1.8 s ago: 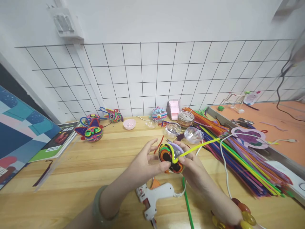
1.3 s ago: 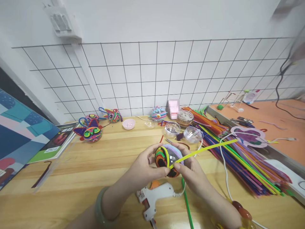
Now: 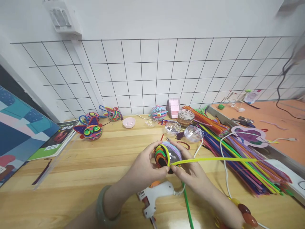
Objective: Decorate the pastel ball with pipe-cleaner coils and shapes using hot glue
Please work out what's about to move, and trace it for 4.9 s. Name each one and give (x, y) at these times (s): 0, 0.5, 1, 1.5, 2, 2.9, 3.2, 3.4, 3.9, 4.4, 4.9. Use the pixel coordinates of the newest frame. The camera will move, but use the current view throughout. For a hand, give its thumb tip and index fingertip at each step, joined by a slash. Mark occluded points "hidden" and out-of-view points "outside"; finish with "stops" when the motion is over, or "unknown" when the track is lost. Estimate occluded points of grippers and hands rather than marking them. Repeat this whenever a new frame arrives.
clear ball decorated with colorful pipe-cleaner coils: (168, 157) (169, 159) (170, 159) (173, 152) (171, 154) (174, 152) (173, 153) (172, 154) (172, 158) stops
yellow pipe cleaner: (203, 160) (203, 162) (204, 159) (204, 157) (208, 164) (206, 157) (205, 157) (205, 158) (202, 161) stops
left hand: (170, 169)/(166, 145) (170, 171)/(166, 144) (163, 171)/(166, 142) (165, 159)/(165, 162) (166, 163)/(167, 167) (155, 151)/(158, 156) (154, 155)/(151, 160) (150, 147)/(143, 161) (158, 154)/(155, 158) (151, 143)/(149, 157) (155, 149)/(157, 151)
right hand: (170, 165)/(169, 142) (170, 166)/(169, 143) (171, 164)/(170, 143) (174, 154)/(174, 140) (170, 159)/(174, 142) (176, 153)/(176, 140) (175, 155)/(175, 140) (175, 155)/(174, 140) (177, 163)/(174, 143) (176, 166)/(173, 144) (175, 163)/(174, 143)

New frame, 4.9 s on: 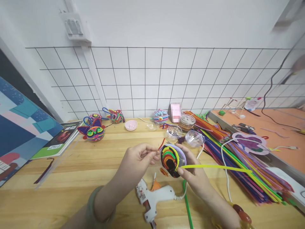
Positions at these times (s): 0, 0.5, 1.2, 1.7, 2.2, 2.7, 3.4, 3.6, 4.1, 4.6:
yellow pipe cleaner: (205, 166) (208, 172) (209, 175) (206, 169) (194, 156) (192, 154) (189, 154) (191, 153) (196, 156) (195, 156)
left hand: (158, 152)/(160, 153) (152, 144)/(151, 158) (174, 182)/(165, 141) (173, 174)/(170, 145) (171, 172)/(168, 147) (172, 166)/(168, 150) (172, 165)/(169, 148) (170, 163)/(167, 146) (173, 165)/(164, 145) (177, 169)/(162, 145)
right hand: (176, 166)/(176, 146) (174, 171)/(175, 147) (172, 172)/(175, 148) (175, 168)/(175, 145) (178, 157)/(171, 145) (180, 152)/(173, 143) (185, 152)/(178, 147) (186, 152)/(184, 156) (189, 154)/(188, 159) (188, 153)/(188, 158)

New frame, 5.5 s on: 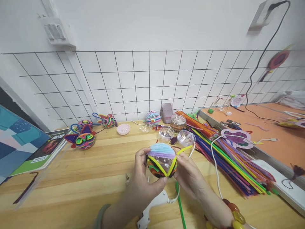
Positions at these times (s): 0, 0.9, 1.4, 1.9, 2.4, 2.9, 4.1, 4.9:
clear ball decorated with colorful pipe-cleaner coils: (162, 160) (157, 160) (156, 164) (158, 163) (161, 164) (159, 164) (131, 142) (130, 144)
yellow pipe cleaner: (178, 153) (177, 154) (175, 154) (174, 153) (161, 146) (169, 145) (142, 124) (144, 130)
white hot glue gun: (147, 207) (147, 207) (147, 207) (147, 207) (147, 207) (147, 207) (140, 206) (170, 159)
left hand: (165, 175)/(151, 152) (161, 164)/(152, 150) (160, 163)/(154, 153) (163, 166)/(156, 149) (164, 167)/(160, 153) (164, 167)/(159, 148) (128, 139)/(130, 131) (133, 143)/(130, 131)
right hand: (175, 154)/(174, 157) (167, 158)/(170, 160) (164, 160)/(166, 161) (168, 155)/(167, 157) (169, 155)/(169, 157) (170, 153)/(168, 155) (156, 207)/(139, 198) (168, 170)/(163, 168)

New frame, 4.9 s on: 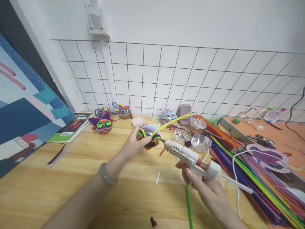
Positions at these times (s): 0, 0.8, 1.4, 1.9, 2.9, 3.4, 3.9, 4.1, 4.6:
clear ball decorated with colorful pipe-cleaner coils: (149, 136) (151, 138) (151, 138) (150, 138) (143, 132) (144, 131) (168, 157) stops
yellow pipe cleaner: (164, 126) (167, 131) (168, 130) (168, 130) (156, 124) (157, 118) (193, 154) (186, 162) (180, 163)
white hot glue gun: (192, 160) (190, 160) (191, 159) (191, 158) (189, 159) (154, 187) (161, 190) stops
left hand: (153, 136)/(150, 125) (156, 139)/(152, 126) (155, 140)/(152, 125) (156, 139)/(151, 125) (148, 132)/(144, 121) (147, 129)/(144, 119) (175, 164)/(171, 142) (177, 168)/(174, 144) (176, 165)/(172, 143)
right hand: (186, 170)/(179, 168) (185, 170)/(180, 171) (186, 169)/(187, 179) (186, 167)/(188, 180) (185, 169)/(182, 172) (165, 197)/(154, 185) (199, 177)/(198, 179) (194, 169)/(188, 163) (192, 171)/(184, 163)

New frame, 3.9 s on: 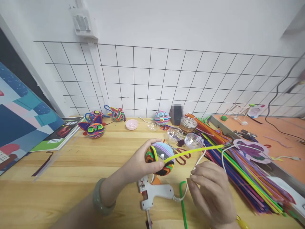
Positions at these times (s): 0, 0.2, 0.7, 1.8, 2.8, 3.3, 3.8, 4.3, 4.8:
clear ball decorated with colorful pipe-cleaner coils: (160, 158) (162, 160) (161, 160) (162, 159) (173, 160) (179, 156) (182, 152) (174, 159) (178, 154)
yellow pipe cleaner: (183, 153) (177, 162) (171, 163) (171, 159) (177, 152) (184, 146) (188, 144) (176, 151) (181, 146)
left hand: (166, 165)/(163, 142) (168, 169)/(165, 145) (167, 166)/(164, 144) (166, 160)/(164, 141) (159, 151)/(165, 139) (163, 153)/(166, 141) (159, 148)/(158, 162) (170, 164)/(170, 166) (147, 137)/(145, 142)
right hand: (190, 175)/(188, 177) (185, 168)/(178, 162) (184, 170)/(174, 163) (180, 173)/(173, 160) (169, 177)/(183, 153) (176, 165)/(186, 148) (176, 162)/(193, 146) (172, 171)/(182, 153) (172, 165)/(187, 147)

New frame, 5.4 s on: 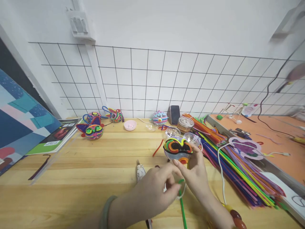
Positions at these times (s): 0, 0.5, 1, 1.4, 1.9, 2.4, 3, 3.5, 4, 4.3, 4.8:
clear ball decorated with colorful pipe-cleaner coils: (178, 151) (172, 159) (167, 164) (167, 164) (168, 164) (176, 157) (184, 149) (182, 150) (178, 154) (174, 156) (174, 156)
yellow pipe cleaner: (183, 141) (176, 152) (171, 159) (170, 160) (171, 161) (181, 150) (183, 171) (182, 175) (185, 146) (180, 149) (179, 149)
left hand: (178, 187)/(182, 183) (175, 161)/(166, 144) (169, 159)/(157, 143) (169, 159)/(156, 144) (172, 165)/(157, 143) (182, 176)/(166, 146) (187, 205)/(184, 207) (188, 205)/(192, 207) (152, 156)/(154, 154) (160, 156)/(153, 164) (147, 146)/(149, 131)
right hand: (174, 158)/(187, 144) (170, 170)/(184, 152) (167, 175)/(175, 160) (168, 174)/(174, 160) (168, 174)/(177, 161) (172, 169)/(188, 151) (187, 158)/(188, 143) (184, 160)/(187, 142) (173, 163)/(189, 147) (170, 168)/(185, 149) (168, 168)/(183, 150)

